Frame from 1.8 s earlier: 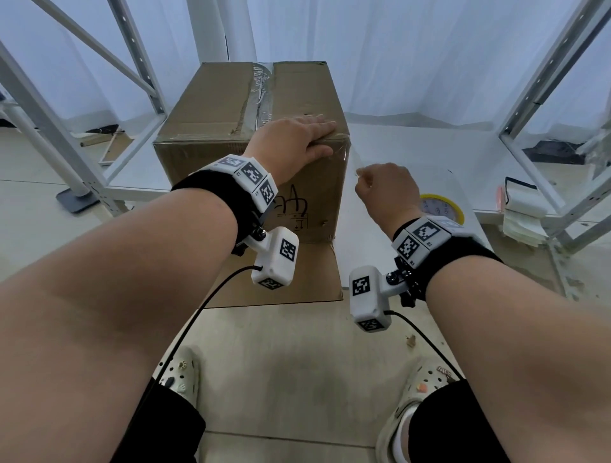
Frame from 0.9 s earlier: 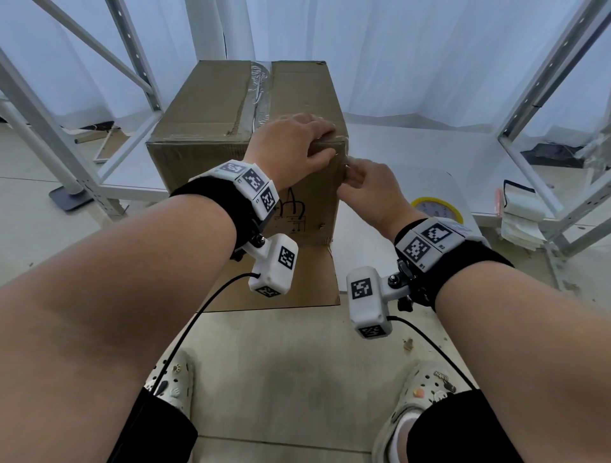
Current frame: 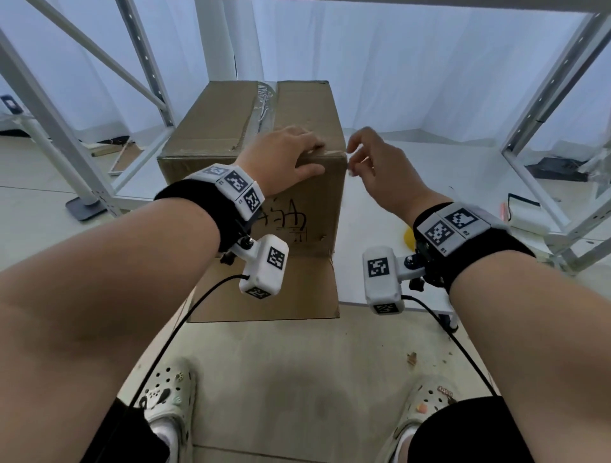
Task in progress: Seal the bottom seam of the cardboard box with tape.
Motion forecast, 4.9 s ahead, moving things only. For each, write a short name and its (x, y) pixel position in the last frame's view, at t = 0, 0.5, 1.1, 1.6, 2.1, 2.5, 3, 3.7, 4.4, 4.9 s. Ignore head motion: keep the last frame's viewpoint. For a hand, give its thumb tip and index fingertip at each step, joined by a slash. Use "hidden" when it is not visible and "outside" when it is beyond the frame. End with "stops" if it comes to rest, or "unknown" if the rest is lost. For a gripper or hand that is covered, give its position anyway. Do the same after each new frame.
large brown cardboard box with taped seam: (260, 170) (258, 173) (257, 171) (257, 172) (259, 172) (259, 167) (256, 169) (259, 173) (269, 173) (228, 218)
left hand: (322, 167)/(321, 141) (322, 166)/(319, 136) (321, 166)/(321, 136) (319, 165)/(322, 135) (269, 156)/(274, 135) (261, 158)/(268, 140) (196, 160)/(195, 140) (163, 195)/(177, 182) (193, 121)/(188, 134) (119, 128)/(100, 169)
right hand: (359, 163)/(351, 155) (341, 163)/(343, 164) (323, 189)/(328, 148) (329, 165)/(327, 137) (328, 165)/(328, 139) (261, 154)/(262, 127) (300, 161)/(309, 135) (326, 144)/(330, 135) (317, 119)/(337, 145) (298, 157)/(312, 157)

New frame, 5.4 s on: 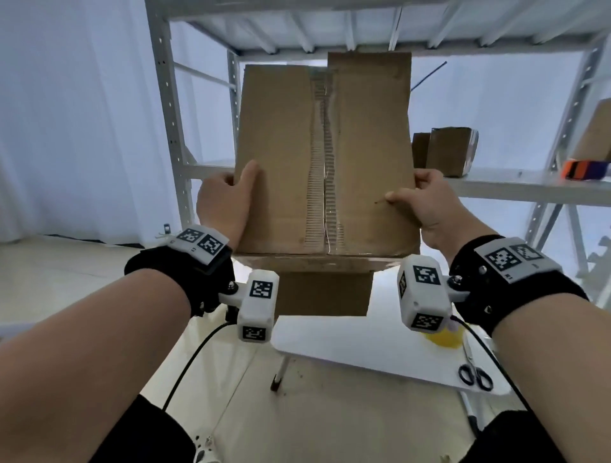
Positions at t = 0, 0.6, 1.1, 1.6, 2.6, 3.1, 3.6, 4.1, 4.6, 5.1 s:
large brown cardboard box with taped seam: (327, 181) (332, 217) (333, 272) (326, 271) (310, 261) (316, 262) (316, 259) (319, 263) (312, 234) (330, 220)
left hand: (254, 160)/(245, 194) (278, 203)/(264, 210) (293, 224)/(275, 229) (308, 239)/(300, 231) (290, 215)/(273, 205) (271, 221)/(259, 231) (257, 195)/(246, 209) (265, 204)/(260, 205) (288, 189)/(279, 185) (290, 239)/(288, 214)
right hand: (384, 193)/(406, 173) (388, 241)/(396, 222) (383, 242)/(387, 255) (364, 229)/(390, 235) (334, 230)/(345, 246) (378, 230)/(392, 230) (342, 220)/(365, 213) (333, 223)/(339, 230) (338, 213)/(342, 232) (369, 220)/(359, 238)

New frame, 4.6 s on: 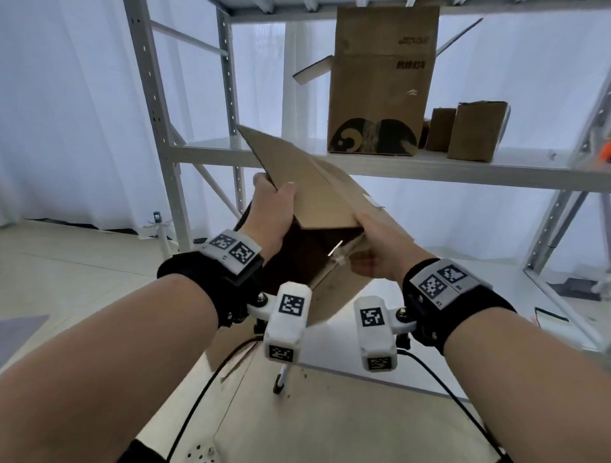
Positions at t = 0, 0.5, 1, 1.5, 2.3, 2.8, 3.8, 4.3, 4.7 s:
large brown cardboard box with taped seam: (320, 234) (343, 219) (327, 275) (326, 268) (315, 246) (350, 279) (356, 277) stops
yellow roll of clear tape: (454, 325) (454, 325) (454, 325) (454, 325) (454, 325) (454, 325) (454, 325) (454, 325) (465, 333)
left hand: (292, 183)/(281, 177) (296, 248)/(294, 215) (226, 283)/(240, 264) (265, 217)/(230, 222) (253, 233)/(260, 236) (278, 296)/(288, 307) (327, 260)/(322, 258) (455, 327)/(464, 317) (452, 342)/(455, 337)
right hand: (353, 210)/(357, 232) (392, 220)/(377, 239) (363, 253)/(394, 230) (364, 248)/(364, 249) (337, 214)/(347, 194) (330, 260)/(333, 231) (387, 283)/(388, 258) (495, 348)/(499, 339) (492, 370)/(500, 344)

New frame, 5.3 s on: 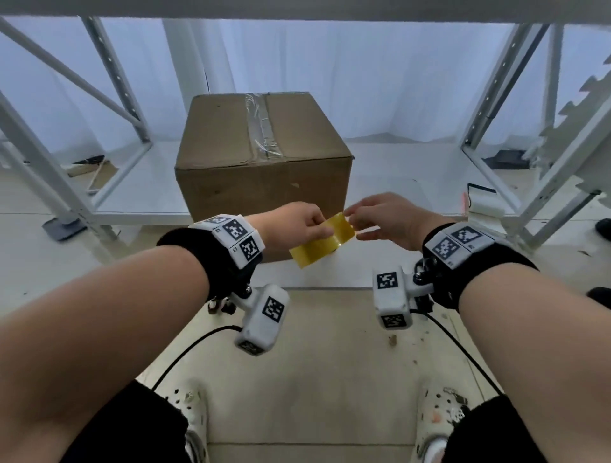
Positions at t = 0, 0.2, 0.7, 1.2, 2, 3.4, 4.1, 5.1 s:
yellow roll of clear tape: (322, 241) (306, 239) (271, 233) (226, 265) (238, 278) (255, 203) (267, 208) (255, 152)
left hand: (334, 229)/(326, 227) (314, 225)/(305, 225) (288, 198)/(274, 178) (242, 221)/(228, 210) (233, 218)/(227, 223) (148, 174)/(150, 184) (162, 190)/(159, 194) (128, 119)/(137, 137)
right hand: (350, 219)/(343, 218) (327, 212)/(326, 213) (284, 187)/(281, 191) (229, 181)/(227, 188) (213, 205)/(190, 180) (187, 150)/(215, 161) (193, 170)/(225, 172) (164, 106)/(187, 94)

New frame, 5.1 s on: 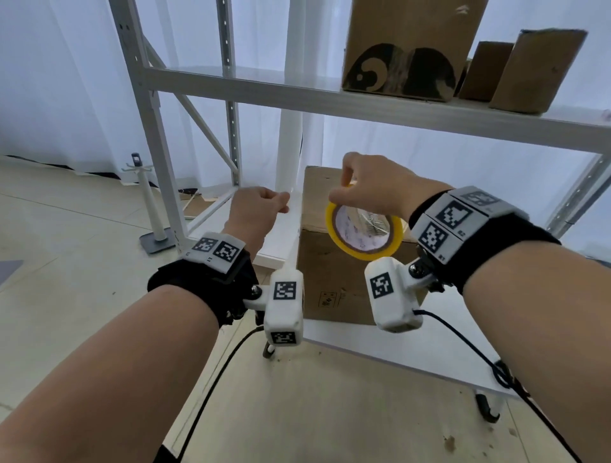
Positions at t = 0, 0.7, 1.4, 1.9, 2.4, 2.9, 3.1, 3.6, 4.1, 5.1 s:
yellow roll of clear tape: (364, 226) (372, 232) (364, 227) (373, 204) (369, 200) (366, 193) (366, 194) (347, 218) (347, 215) (343, 214)
left hand: (286, 189)/(288, 203) (281, 206)/(278, 218) (268, 206)/(265, 216) (262, 220)/(257, 233) (263, 227)/(257, 240) (265, 233)/(259, 245) (272, 244)/(267, 256) (277, 243)/(273, 256) (290, 253)/(286, 267) (280, 248)/(285, 254)
right hand: (328, 190)/(343, 183) (346, 196)/(353, 187) (333, 193)/(351, 190) (321, 209)/(328, 204) (312, 212)/(319, 207) (306, 212)/(317, 203) (304, 214)/(316, 200) (312, 199)/(328, 195) (320, 200)/(346, 176) (316, 205)/(340, 174)

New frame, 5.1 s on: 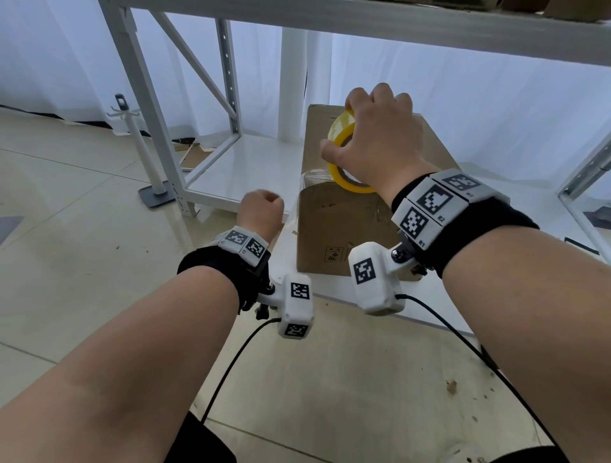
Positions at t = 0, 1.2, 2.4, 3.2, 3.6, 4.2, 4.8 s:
yellow roll of clear tape: (353, 156) (350, 156) (412, 165) (402, 167) (416, 170) (424, 166) (414, 170)
left hand: (281, 198)/(287, 204) (287, 197)/(303, 163) (292, 184)/(321, 170) (330, 197)/(332, 170) (326, 196)/(330, 164) (358, 213)/(359, 167) (353, 200)/(354, 163)
right hand: (322, 144)/(351, 105) (322, 142)/(354, 107) (372, 139)/(407, 127) (361, 139)/(393, 124) (375, 147)/(408, 134) (370, 160)/(391, 132) (387, 135)/(395, 116)

